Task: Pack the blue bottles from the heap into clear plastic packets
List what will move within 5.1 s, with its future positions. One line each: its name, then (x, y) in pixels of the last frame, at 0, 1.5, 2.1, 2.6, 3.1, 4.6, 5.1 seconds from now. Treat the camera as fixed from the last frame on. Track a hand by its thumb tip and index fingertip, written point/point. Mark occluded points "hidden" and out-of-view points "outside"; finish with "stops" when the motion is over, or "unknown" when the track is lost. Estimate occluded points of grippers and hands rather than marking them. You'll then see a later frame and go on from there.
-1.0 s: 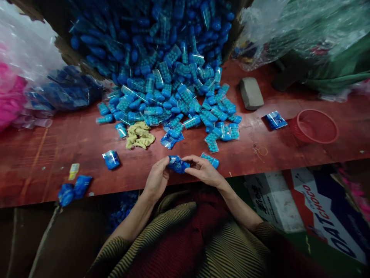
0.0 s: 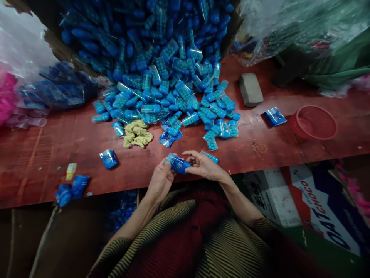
left hand: (170, 159)/(174, 155) (180, 159)/(181, 158) (181, 160)/(181, 156) (181, 160)/(181, 158) (177, 157)/(178, 156) (180, 160)/(180, 161) (182, 160)/(185, 156)
right hand: (184, 171)/(180, 156) (182, 172)/(178, 148) (182, 166)/(179, 148) (180, 168)/(178, 146) (181, 161)/(178, 147) (180, 168)/(178, 148) (180, 170)/(178, 148)

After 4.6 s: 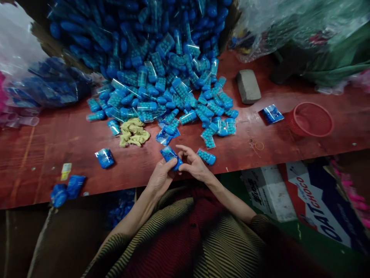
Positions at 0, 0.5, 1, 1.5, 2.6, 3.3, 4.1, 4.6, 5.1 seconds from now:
blue bottle in printed sleeve: (172, 158) (173, 160) (174, 161) (174, 161) (116, 150) stops
left hand: (178, 158)/(178, 160) (180, 159)/(183, 155) (180, 163)/(183, 158) (180, 162)/(183, 158) (159, 143)/(153, 133) (170, 157)/(176, 150) (168, 158)/(168, 150) (169, 158)/(170, 151) (166, 156)/(167, 150)
right hand: (178, 167)/(176, 146) (178, 169)/(176, 147) (179, 172)/(176, 146) (179, 172)/(175, 150) (169, 136)/(165, 128) (178, 154)/(174, 147) (177, 154)/(175, 152) (174, 151)/(175, 147) (175, 147)/(176, 147)

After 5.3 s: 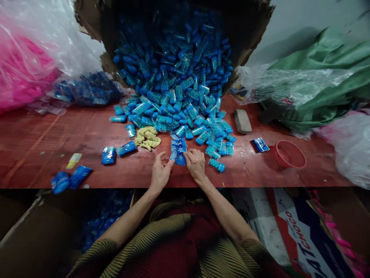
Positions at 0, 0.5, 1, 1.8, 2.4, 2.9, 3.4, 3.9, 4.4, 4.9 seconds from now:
stack of blue printed sleeves: (179, 150) (177, 152) (175, 144) (176, 142) (177, 143) (179, 141) (177, 140) (182, 139) stops
blue printed plastic sleeve: hidden hidden hidden hidden (172, 158) (175, 156) (171, 154) (175, 153) (180, 151) (178, 148)
left hand: (173, 159)/(166, 152) (175, 150)/(175, 142) (165, 143)/(168, 136) (167, 158)/(167, 150) (177, 153)/(176, 155) (179, 154)/(175, 156) (174, 154)/(170, 156) (178, 154)/(175, 153) (182, 150)/(180, 150) (178, 147)/(177, 146)
right hand: (184, 154)/(182, 154) (175, 147)/(173, 138) (174, 138)/(170, 136) (180, 154)/(176, 150) (178, 160)/(178, 154) (180, 156)/(181, 164) (179, 146)/(178, 150) (185, 146)/(188, 138) (193, 142)/(192, 140) (193, 140)/(187, 140)

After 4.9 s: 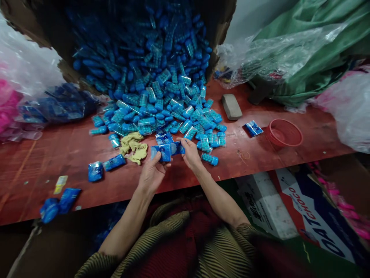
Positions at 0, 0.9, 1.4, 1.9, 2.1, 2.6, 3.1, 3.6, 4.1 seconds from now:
blue printed plastic sleeve: (165, 151) (165, 157) (167, 157) (167, 164) (169, 160) (171, 159) (167, 161) (166, 161) (169, 162)
blue bottle: (205, 140) (205, 140) (205, 140) (205, 140) (205, 140) (205, 140) (197, 145) (193, 148) (193, 148)
blue bottle: (203, 147) (203, 147) (203, 147) (203, 147) (203, 147) (203, 147) (196, 153) stops
left hand: (163, 152)/(163, 150) (169, 153)/(167, 153) (170, 154)/(167, 157) (172, 160)/(170, 160) (173, 158)/(171, 159) (176, 158)/(175, 159) (165, 163)/(167, 167) (165, 162)/(167, 165) (167, 161)/(168, 162)
right hand: (181, 139)/(175, 140) (172, 152)/(175, 159) (172, 153)/(175, 160) (171, 160)/(173, 163) (173, 157)/(174, 162) (175, 154)/(178, 163) (197, 149)/(197, 144) (176, 162)/(171, 152) (175, 165)/(172, 153)

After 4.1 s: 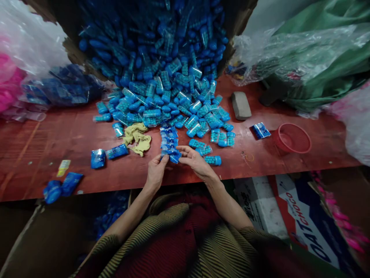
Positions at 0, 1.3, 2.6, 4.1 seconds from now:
blue printed plastic sleeve: (172, 156) (170, 152) (171, 154) (165, 152)
blue bottle: (197, 144) hidden (188, 152) (182, 155)
left hand: (170, 155)/(171, 156) (166, 152)/(168, 158) (169, 151)/(170, 158) (162, 149)/(162, 154)
right hand: (178, 160)/(175, 148) (191, 141)/(188, 133) (193, 147)/(194, 143) (189, 157)/(193, 150)

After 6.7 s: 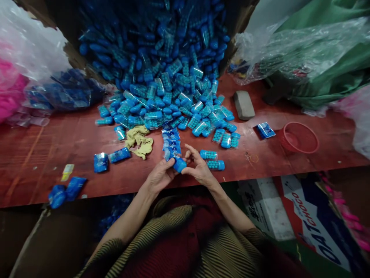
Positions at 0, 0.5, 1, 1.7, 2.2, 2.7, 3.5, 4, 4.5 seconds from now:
blue printed plastic sleeve: (177, 162) (178, 165) (177, 164) (180, 173) (178, 174) (118, 161) stops
blue bottle: (178, 163) (180, 166) (176, 162) (179, 172) (177, 173) (118, 161) stops
blue bottle: (209, 155) (209, 155) (209, 155) (209, 155) (209, 155) (210, 142) stops
left hand: (177, 158)/(179, 156) (181, 163)/(184, 160) (179, 161)/(183, 160) (183, 167)/(185, 165) (180, 165)/(181, 164) unknown
right hand: (179, 170)/(183, 146) (182, 178)/(179, 148) (178, 176)/(175, 152) (174, 162)/(168, 154) (176, 167)/(170, 153) (201, 152)/(199, 146) (173, 155)/(173, 153) (141, 146)/(141, 147) (157, 143)/(156, 144)

